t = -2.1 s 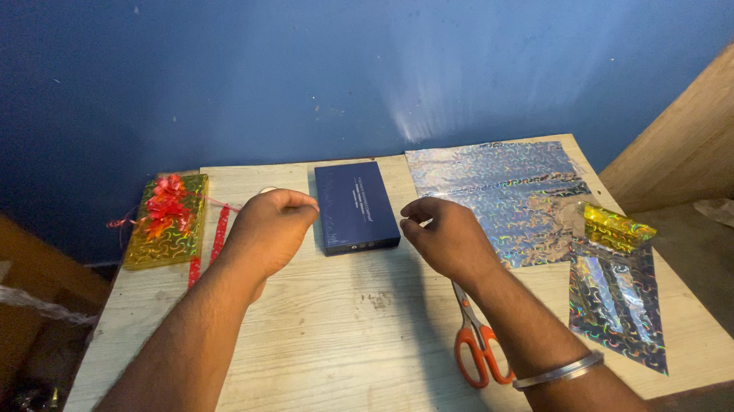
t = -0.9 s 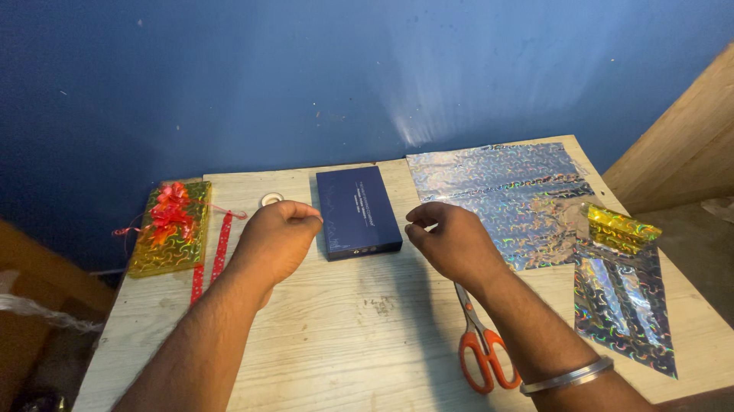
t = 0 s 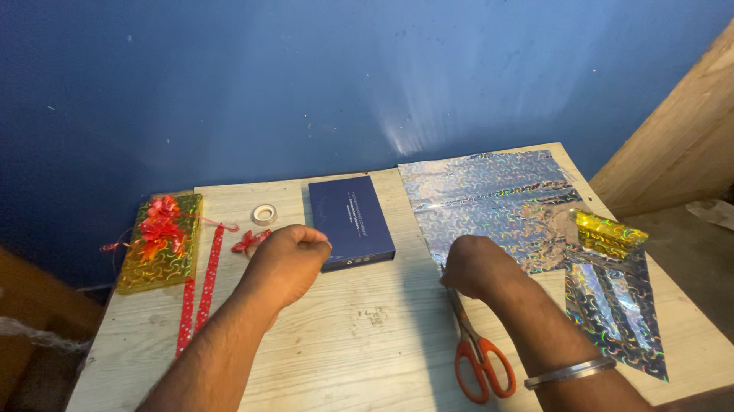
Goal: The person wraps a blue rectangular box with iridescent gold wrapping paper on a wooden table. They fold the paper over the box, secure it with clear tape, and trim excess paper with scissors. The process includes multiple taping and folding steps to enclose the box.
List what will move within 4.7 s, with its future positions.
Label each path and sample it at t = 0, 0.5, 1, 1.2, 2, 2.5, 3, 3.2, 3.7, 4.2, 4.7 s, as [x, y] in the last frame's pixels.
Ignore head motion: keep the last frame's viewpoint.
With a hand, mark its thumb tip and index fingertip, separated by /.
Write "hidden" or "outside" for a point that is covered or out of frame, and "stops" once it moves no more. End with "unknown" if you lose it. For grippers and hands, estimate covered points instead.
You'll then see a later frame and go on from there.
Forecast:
large gold and silver iridescent wrapping sheet: [493, 211] [493, 211] [493, 211] [493, 211] [493, 211] [492, 203] [449, 200] [425, 222] [388, 270] [376, 275] [334, 284]
orange-handled scissors: [470, 338] [476, 337] [534, 294] [546, 297] [529, 316] stops
narrow gold and silver wrapping paper offcut: [612, 293] [612, 293] [612, 293] [612, 293] [612, 293] [612, 293] [612, 293] [612, 293] [589, 282] [613, 273] [600, 290]
left hand: [327, 247]/[324, 246] [329, 250]/[326, 248] [328, 252]/[323, 250] [325, 253]/[321, 250] [331, 252]/[316, 244] [345, 249]/[339, 243] [354, 176]/[361, 201] [356, 198]/[354, 202] [291, 220]/[300, 221] [287, 230]/[299, 228] [233, 236]/[244, 233]
right hand: [446, 282]/[459, 275] [455, 306]/[470, 309] [522, 261]/[525, 256] [522, 265]/[526, 267] [462, 260]/[480, 230] [461, 241]/[468, 235] [408, 229]/[399, 219] [366, 275]/[360, 256] [506, 249]/[545, 251] [539, 224]/[570, 234] [429, 250]/[435, 236]

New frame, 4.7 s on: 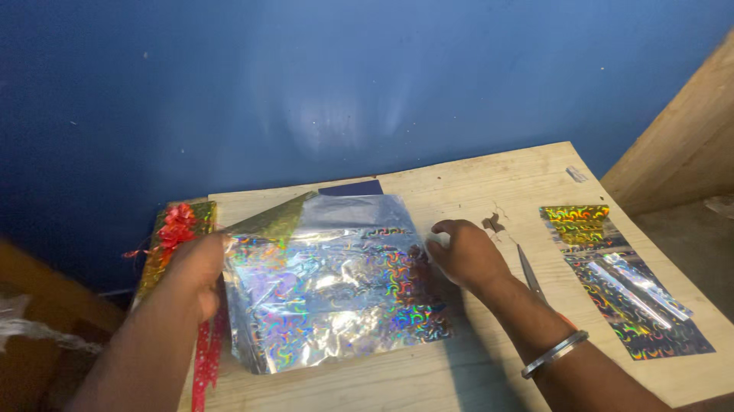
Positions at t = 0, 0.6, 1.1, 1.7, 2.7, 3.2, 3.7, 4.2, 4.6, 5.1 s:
blue rectangular box: [352, 192] [353, 219] [422, 229] [477, 166] [519, 138] [457, 156] [392, 242] [404, 220] [382, 258] [370, 263]
large gold and silver iridescent wrapping sheet: [336, 283] [247, 287] [287, 287] [338, 269] [383, 200] [383, 255] [383, 296] [385, 274] [409, 271] [412, 264]
left hand: [232, 238]/[243, 235] [118, 237]/[147, 238] [176, 220]/[204, 216] [243, 216]/[261, 214] [309, 189]/[328, 184] [286, 263]/[297, 255] [313, 279]/[297, 244] [325, 276]/[313, 235] [320, 291]/[313, 240] [327, 280]/[323, 228]
right hand: [430, 244]/[436, 230] [365, 256]/[376, 230] [422, 267]/[453, 209] [480, 184]/[498, 192] [538, 161]/[504, 163] [485, 172]/[444, 187] [403, 258]/[421, 243] [397, 245]/[445, 217] [357, 297]/[412, 249] [377, 295]/[403, 245]

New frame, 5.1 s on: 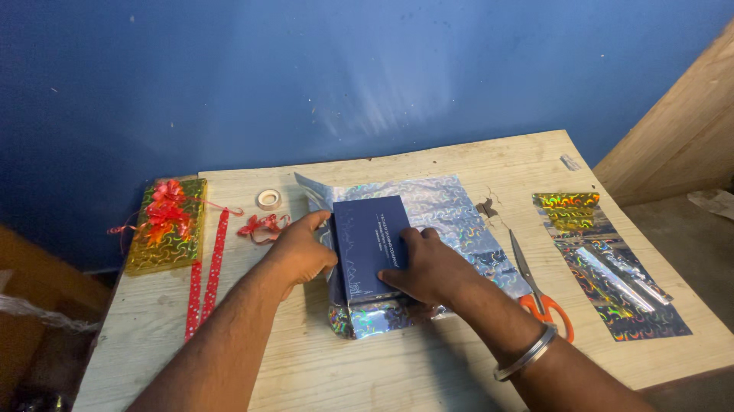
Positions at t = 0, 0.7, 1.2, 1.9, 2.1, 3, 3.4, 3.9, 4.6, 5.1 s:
blue rectangular box: [374, 248] [379, 250] [380, 253] [372, 248] [379, 239] [396, 239] [394, 248] stops
left hand: [333, 263]/[329, 214] [339, 258]/[339, 210] [353, 277]/[339, 231] [317, 256]/[331, 247] [320, 257]/[334, 250] [328, 250]/[340, 248] [363, 232]/[360, 234] [376, 262]/[365, 238] [388, 274]/[374, 265] [382, 300]/[371, 243]
right hand: [381, 279]/[407, 232] [388, 278]/[402, 231] [389, 277]/[397, 232] [337, 300]/[385, 229] [355, 269]/[393, 211] [415, 235]/[412, 235] [409, 246]/[413, 234] [389, 242]/[395, 245] [389, 257]/[392, 248] [455, 240]/[479, 219]

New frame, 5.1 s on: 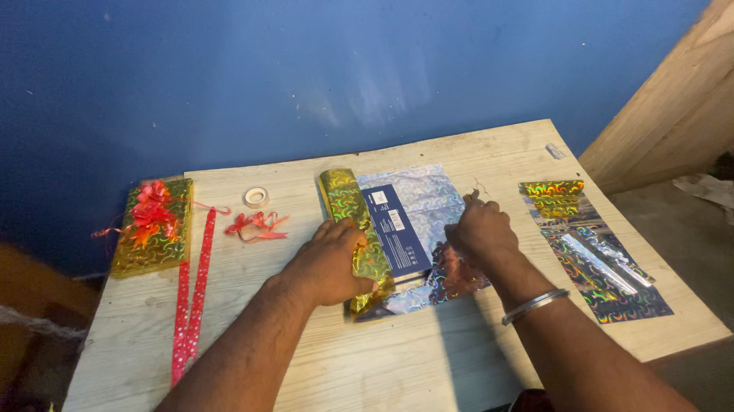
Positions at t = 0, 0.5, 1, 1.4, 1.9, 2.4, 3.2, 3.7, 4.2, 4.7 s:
large gold and silver iridescent wrapping sheet: [413, 240] [415, 244] [410, 244] [377, 241] [371, 242] [375, 246] [410, 238] [401, 239] stops
left hand: [372, 289]/[361, 234] [379, 289]/[358, 226] [386, 288]/[363, 228] [389, 287]/[365, 239] [373, 269]/[362, 229] [374, 282]/[362, 225] [388, 280]/[363, 223] [365, 259]/[368, 222] [369, 266]/[360, 222] [351, 238]/[341, 204]
right hand: [444, 228]/[467, 207] [454, 227]/[475, 213] [443, 197]/[451, 182] [368, 226]/[366, 193] [386, 223]/[373, 185] [422, 187]/[424, 174] [466, 210]/[472, 182] [396, 227]/[408, 211] [383, 240]/[406, 217] [379, 244]/[407, 213]

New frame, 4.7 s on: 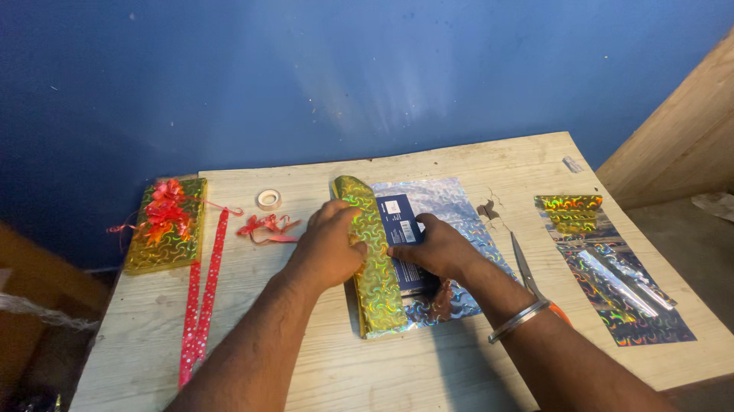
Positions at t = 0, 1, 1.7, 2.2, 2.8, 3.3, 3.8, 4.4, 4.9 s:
large gold and silver iridescent wrapping sheet: [417, 254] [412, 247] [425, 270] [425, 270] [425, 270] [425, 270] [425, 270] [417, 256] [414, 255]
small roll of clear tape: [268, 199] [275, 195] [352, 178] [376, 199] [390, 200] [385, 199] [390, 191] hidden hidden
left hand: [363, 246]/[353, 212] [278, 208]/[274, 201] [352, 186]/[345, 181] [370, 197]/[365, 189] [377, 185]/[388, 188] [355, 176]/[383, 182] [361, 171]/[391, 182] [352, 243]/[352, 224] [390, 266]/[377, 229]
right hand: [391, 254]/[420, 223] [390, 246]/[378, 236] [390, 212]/[388, 181] [392, 214]/[377, 201] [400, 214]/[382, 205] [397, 213]/[373, 203] [406, 206]/[384, 200] [409, 248]/[429, 222] [431, 253]/[423, 237]

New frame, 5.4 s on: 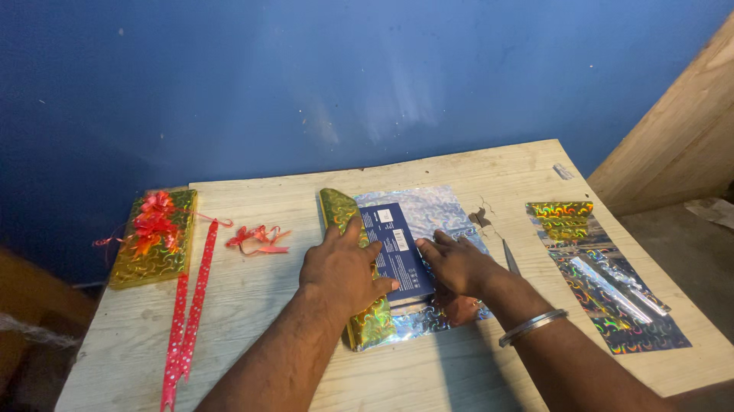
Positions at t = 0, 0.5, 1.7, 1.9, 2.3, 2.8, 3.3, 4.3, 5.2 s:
blue rectangular box: [391, 253] [388, 252] [366, 255] stops
left hand: [397, 288]/[376, 245] [393, 287]/[366, 248] [324, 267]/[311, 268] [335, 262]/[325, 263] [345, 250]/[341, 256] [322, 269]/[321, 228] [330, 252]/[325, 218] [328, 224]/[332, 207] [341, 267]/[340, 230]
right hand: [421, 246]/[422, 242] [421, 245]/[425, 239] [397, 266]/[400, 231] [397, 265]/[400, 232] [388, 263]/[384, 228] [329, 297]/[324, 269] [334, 287]/[343, 285] [347, 316]/[352, 305] [391, 253]/[394, 254]

